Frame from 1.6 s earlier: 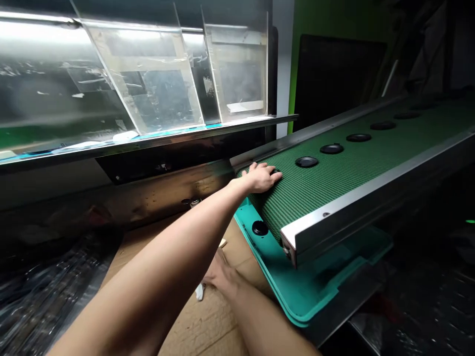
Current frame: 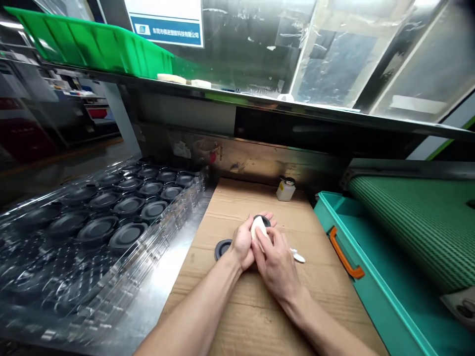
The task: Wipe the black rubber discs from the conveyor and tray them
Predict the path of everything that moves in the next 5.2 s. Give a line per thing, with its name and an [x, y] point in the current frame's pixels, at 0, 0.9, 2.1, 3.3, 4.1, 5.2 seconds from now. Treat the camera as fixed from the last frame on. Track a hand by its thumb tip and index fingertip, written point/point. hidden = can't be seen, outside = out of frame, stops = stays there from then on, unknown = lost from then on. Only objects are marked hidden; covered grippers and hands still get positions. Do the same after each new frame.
cream wiping sponge: [258, 227] [285, 219] [269, 236] [267, 233] [274, 219] [273, 221]
left hand: [257, 213]/[269, 211] [258, 216]/[272, 217] [267, 218]/[276, 216] stops
right hand: [264, 230]/[262, 217] [279, 225]/[288, 211] [276, 234]/[269, 227] [269, 230]/[270, 219] [274, 226]/[274, 213] [274, 224]/[275, 215]

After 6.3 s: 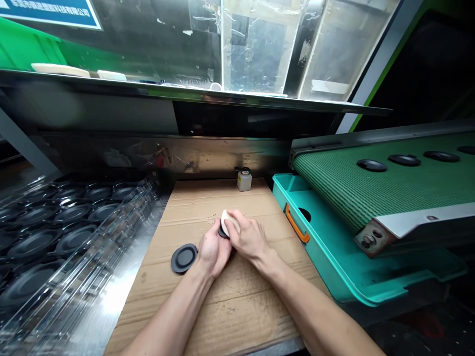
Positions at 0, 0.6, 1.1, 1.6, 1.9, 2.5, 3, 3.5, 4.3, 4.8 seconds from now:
black rubber disc: [223, 230] [220, 225] [216, 224] [220, 223] [223, 223] [219, 223] [214, 219] [226, 230] [228, 225] [225, 225]
cream wiping sponge: [227, 221] [247, 209] [252, 206] [240, 214] [228, 236] [253, 209] [250, 213] [233, 221] [252, 211] [249, 207]
left hand: [221, 218]/[232, 212] [211, 219]/[220, 212] [206, 219]/[218, 211] [214, 215]/[222, 209] [217, 216]/[226, 210] [210, 217]/[222, 210] [206, 216]/[221, 209] [220, 217]/[227, 212] [229, 226]/[228, 217] [218, 218]/[224, 217]
right hand: [233, 219]/[231, 210] [246, 210]/[247, 202] [256, 205]/[252, 198] [237, 221]/[238, 207] [232, 228]/[227, 226] [255, 206]/[252, 202] [252, 210]/[252, 207] [239, 216]/[238, 208] [254, 209]/[254, 205] [252, 206]/[254, 204]

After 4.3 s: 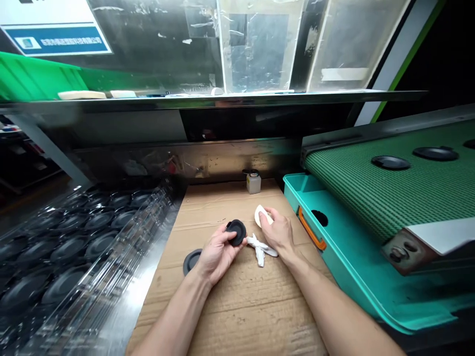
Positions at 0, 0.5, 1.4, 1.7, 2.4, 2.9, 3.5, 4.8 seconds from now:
black rubber disc: [235, 232] [234, 231] [229, 227] [233, 229] [184, 268] [193, 267] [185, 260] [188, 260]
left hand: [237, 234]/[236, 224] [226, 225]/[232, 224] [224, 230]/[231, 221] [227, 232]/[236, 224] [191, 265]/[187, 254] [203, 279]/[196, 243] [191, 277]/[198, 252] [191, 275]/[202, 253]

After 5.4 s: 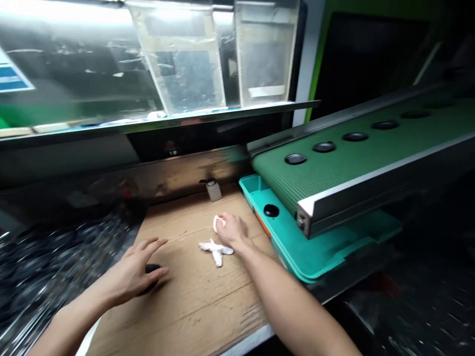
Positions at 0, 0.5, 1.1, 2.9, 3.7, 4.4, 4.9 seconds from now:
black rubber disc: [295, 158] [301, 154] [192, 236] [184, 240] [180, 242] [188, 240] hidden
cream wiping sponge: [217, 223] [219, 221] [220, 217] [188, 242] [181, 243] [191, 233] [188, 240]
left hand: [170, 263]/[170, 238] [304, 151]/[290, 155] [196, 230]/[198, 226] [185, 234]/[190, 231] [178, 232]/[187, 230] [182, 229]/[198, 224] [183, 229]/[197, 225]

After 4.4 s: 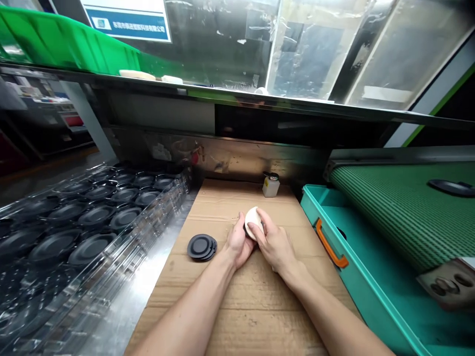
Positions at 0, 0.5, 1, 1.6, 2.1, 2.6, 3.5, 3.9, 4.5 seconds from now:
cream wiping sponge: [253, 221] [249, 226] [251, 224] [259, 220] [262, 216] [261, 228] [262, 235] [252, 235] [251, 221]
right hand: [255, 224]/[260, 210] [252, 225]/[256, 208] [255, 223]/[260, 207] [259, 227]/[262, 213] [259, 224]/[261, 210] [262, 225]/[259, 220] [262, 231]/[257, 227] [256, 226]/[254, 221] [254, 222]/[256, 210]

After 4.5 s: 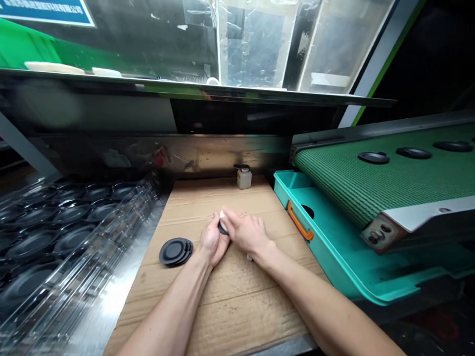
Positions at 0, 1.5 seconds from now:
cream wiping sponge: [223, 216] [249, 211]
right hand: [225, 217]/[228, 205] [251, 208]/[252, 203]

